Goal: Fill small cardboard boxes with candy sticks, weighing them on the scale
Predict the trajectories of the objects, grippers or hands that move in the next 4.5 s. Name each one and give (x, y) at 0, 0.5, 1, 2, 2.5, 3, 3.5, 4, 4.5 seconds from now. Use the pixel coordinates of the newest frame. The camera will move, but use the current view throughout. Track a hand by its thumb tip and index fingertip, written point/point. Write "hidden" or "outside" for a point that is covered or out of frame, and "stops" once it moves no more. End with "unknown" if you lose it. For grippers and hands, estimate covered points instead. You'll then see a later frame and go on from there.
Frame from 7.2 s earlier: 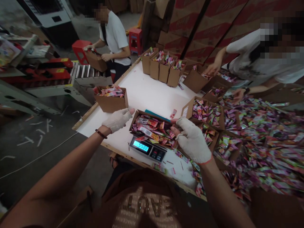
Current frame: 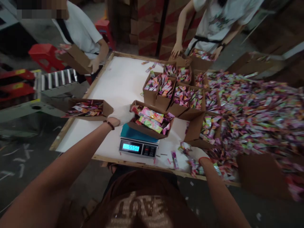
small cardboard box of candy: (151, 120) (90, 127) (89, 122) hidden hidden (89, 107) stops
small cardboard box of candy: (204, 130) (198, 131) (192, 133) (144, 126) stops
green wrapped candy stick: hidden hidden hidden hidden hidden hidden hidden (177, 149) (155, 126)
left hand: (137, 112)/(132, 113) (68, 126)/(66, 127) (69, 120)/(64, 122) unknown

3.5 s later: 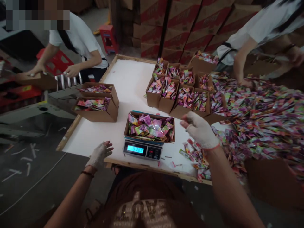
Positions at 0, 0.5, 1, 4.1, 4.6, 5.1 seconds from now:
small cardboard box of candy: (183, 103) (183, 103) (183, 103) (165, 121) (150, 123) (150, 123)
green wrapped candy stick: hidden (183, 152) (163, 128) hidden hidden hidden
left hand: (110, 142)/(109, 142) (107, 131)/(108, 131) (123, 120)/(120, 118) (127, 122)/(126, 123) unknown
right hand: (178, 123)/(178, 121) (186, 156)/(183, 156) (174, 133)/(167, 127) (180, 139)/(169, 134) (188, 133)/(183, 128) (156, 117)/(155, 114)

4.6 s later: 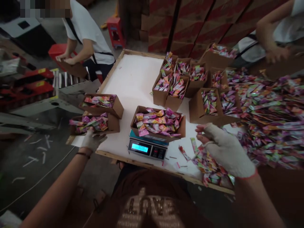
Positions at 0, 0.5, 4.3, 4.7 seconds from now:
handful of candy sticks: hidden hidden (200, 141) (180, 141)
right hand: (197, 137)/(192, 130) (163, 117)/(162, 115) (214, 143)/(205, 141) (179, 147)/(182, 140)

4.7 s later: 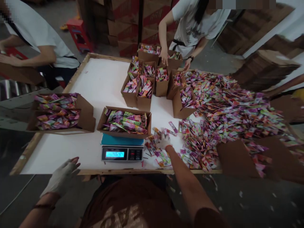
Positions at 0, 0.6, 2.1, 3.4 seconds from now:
handful of candy sticks: (156, 139) (168, 122) hidden hidden
left hand: (77, 161)/(76, 159) (82, 159)/(82, 157) (92, 150)/(91, 149) (87, 135)/(86, 134)
right hand: (155, 146)/(158, 138) (167, 129)/(167, 126) (170, 155)/(167, 153) (164, 155)/(165, 152)

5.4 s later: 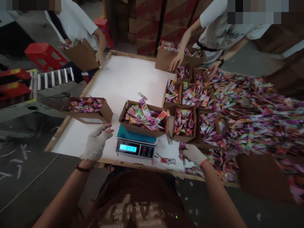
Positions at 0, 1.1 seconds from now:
left hand: (113, 127)/(110, 126) (111, 121)/(109, 120)
right hand: (181, 149)/(180, 151) (172, 160)/(172, 163)

